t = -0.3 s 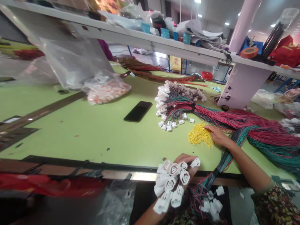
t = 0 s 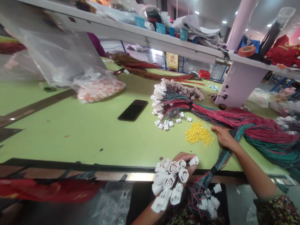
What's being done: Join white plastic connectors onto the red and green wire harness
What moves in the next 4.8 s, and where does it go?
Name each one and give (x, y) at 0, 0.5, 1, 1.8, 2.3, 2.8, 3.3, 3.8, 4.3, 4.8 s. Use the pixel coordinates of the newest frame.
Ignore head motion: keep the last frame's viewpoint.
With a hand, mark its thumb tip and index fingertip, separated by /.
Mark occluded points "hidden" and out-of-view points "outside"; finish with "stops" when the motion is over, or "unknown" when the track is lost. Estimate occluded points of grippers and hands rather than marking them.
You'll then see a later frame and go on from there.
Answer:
bunch of wired white connectors: (169, 182) (168, 183) (166, 182) (165, 181) (168, 192) (169, 195) (171, 194) (169, 187) (171, 199) (167, 189)
white plastic connector: hidden hidden hidden hidden hidden hidden hidden hidden (192, 169) (199, 176)
small yellow insert: hidden hidden hidden (205, 149) (196, 163) (196, 164) hidden hidden hidden hidden
left hand: (194, 163)/(197, 160) (193, 163)/(195, 160) (192, 164)/(195, 161) (192, 165)/(194, 160) (193, 168)/(195, 161) (193, 169)/(197, 163) (195, 170)/(197, 163) (193, 166)/(197, 164) (198, 176)/(198, 162) (199, 181)/(201, 175)
right hand: (217, 133)/(209, 129) (218, 138)/(215, 139) (212, 144)/(209, 145) (206, 152)/(205, 155) (200, 167)/(194, 167) (198, 167)/(196, 167) (195, 169)/(196, 164) (212, 220)/(214, 223) (196, 173)/(191, 168) (209, 168)/(204, 166)

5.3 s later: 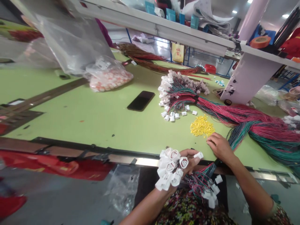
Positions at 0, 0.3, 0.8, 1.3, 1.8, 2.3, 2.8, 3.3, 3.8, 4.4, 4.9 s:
bunch of wired white connectors: (171, 168) (167, 165) (167, 165) (168, 172) (169, 177) (171, 180) (174, 174) (174, 165) (168, 164) (171, 165) (171, 166)
white plastic connector: hidden hidden hidden hidden hidden hidden hidden (190, 155) (200, 162) (198, 158) (199, 157)
small yellow insert: hidden (202, 152) (201, 152) (202, 158) (201, 158) hidden hidden hidden hidden hidden hidden
left hand: (200, 158)/(199, 156) (197, 153)/(197, 154) (197, 155)/(196, 153) (200, 163)/(199, 156) (199, 163)/(198, 157) (199, 164)/(199, 156) (202, 164)/(201, 155) (196, 155)/(194, 153) (198, 159)/(200, 161) (200, 158)/(201, 158) (200, 158)/(200, 157)
right hand: (207, 141)/(206, 145) (203, 153)/(201, 153) (204, 155)/(199, 153) (205, 160)/(201, 159) (204, 160)/(201, 160) (202, 158)/(202, 158) (203, 160)/(206, 156) (210, 180)/(207, 174) (204, 164)/(200, 161) (214, 143)/(211, 144) (212, 140)/(210, 142)

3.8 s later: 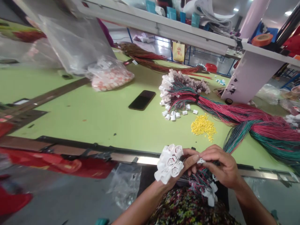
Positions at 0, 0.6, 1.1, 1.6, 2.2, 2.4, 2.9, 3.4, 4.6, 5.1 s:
bunch of wired white connectors: (169, 163) (172, 164) (172, 165) (171, 171) (173, 176) (173, 175) (173, 175) (173, 175) (176, 176) (177, 165)
white plastic connector: (201, 161) (199, 157) (199, 156) (199, 155) (199, 157) (198, 156) (199, 155) (198, 153) (201, 157) hidden
left hand: (199, 158)/(201, 159) (201, 157)/(202, 157) (201, 157)/(201, 156) (200, 161)/(198, 154) (199, 161)/(200, 155) (199, 161)/(201, 155) (198, 158)/(200, 153) (198, 157)/(200, 152) (203, 161)/(201, 154) (201, 150)/(202, 152)
right hand: (205, 163)/(201, 160) (215, 142)/(211, 143) (213, 139)/(211, 141) (207, 156)/(203, 157) (206, 157)/(201, 158) (205, 156)/(202, 158) (205, 153)/(201, 155) (203, 151)/(201, 153) (199, 160)/(199, 154) (218, 208)/(215, 206)

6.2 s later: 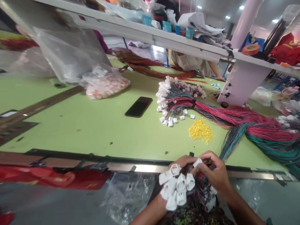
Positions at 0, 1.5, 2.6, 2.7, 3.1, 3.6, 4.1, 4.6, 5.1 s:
bunch of wired white connectors: (176, 186) (174, 160) (171, 163) (171, 163) (171, 171) (173, 175) (175, 179) (172, 167) (177, 167)
white plastic connector: (198, 163) (197, 152) (196, 152) (196, 152) (197, 155) (198, 157) (199, 158) (207, 156) hidden
left hand: (197, 168)/(199, 165) (198, 155)/(198, 153) (196, 155)/(195, 153) (196, 155)/(196, 154) (197, 159)/(197, 153) (198, 161)/(199, 154) (198, 162)/(200, 155) (198, 161)/(198, 153) (196, 152)/(198, 153)
right hand: (199, 163)/(200, 163) (213, 146)/(210, 147) (204, 154)/(200, 153) (204, 154)/(201, 153) (204, 157)/(201, 158) (204, 158)/(200, 158) (201, 157)/(200, 157) (207, 160)/(207, 158) (207, 182)/(207, 178)

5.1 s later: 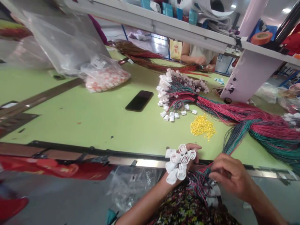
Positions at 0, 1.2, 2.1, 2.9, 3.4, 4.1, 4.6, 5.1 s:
bunch of wired white connectors: (178, 162) (173, 159) (171, 156) (170, 169) (171, 172) (175, 170) (177, 162) (181, 171)
white plastic connector: (192, 154) (199, 154) (196, 149) (199, 154) (199, 155) (202, 154) hidden hidden
left hand: (198, 148)/(199, 150) (200, 157)/(200, 154) (198, 150)/(198, 150) (199, 159)/(200, 152) (199, 159)/(200, 152) (202, 159)/(204, 153) (197, 148)/(200, 154) (205, 157)/(204, 158)
right hand: (209, 179)/(209, 175) (210, 141)/(208, 142) (204, 151)/(200, 151) (205, 156)/(202, 157) (203, 156)/(202, 156) (201, 157)/(203, 154) (219, 204)/(224, 206) (198, 153)/(196, 150)

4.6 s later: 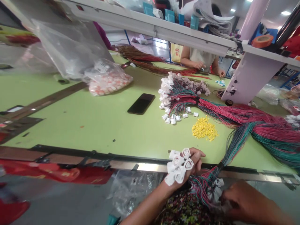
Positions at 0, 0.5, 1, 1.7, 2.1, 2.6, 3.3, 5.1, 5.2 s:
bunch of wired white connectors: (179, 166) (184, 175) (174, 170) (174, 166) (173, 166) (171, 167) (171, 177) (185, 174) (183, 176)
white plastic connector: hidden (199, 156) (205, 168) (201, 158) (199, 157) (198, 156) (199, 157) hidden hidden
white plastic connector: hidden hidden hidden hidden hidden hidden hidden (198, 168) (200, 160)
small yellow insert: hidden hidden hidden hidden (203, 144) (202, 146) (203, 157) hidden hidden
left hand: (199, 151)/(203, 157) (208, 161)/(207, 161) (206, 173)/(208, 169) (202, 159)/(203, 156) (200, 158)/(201, 157) (198, 156)/(200, 157) (199, 162)/(202, 155) (207, 161)/(202, 164) (204, 162)/(203, 156)
right hand: (223, 210)/(228, 213) (201, 157)/(198, 154) (208, 174)/(207, 168) (206, 140)/(206, 142) (205, 142)/(205, 146) (203, 146)/(202, 148) (207, 158)/(201, 158) (201, 175)/(195, 164) (201, 166)/(196, 161)

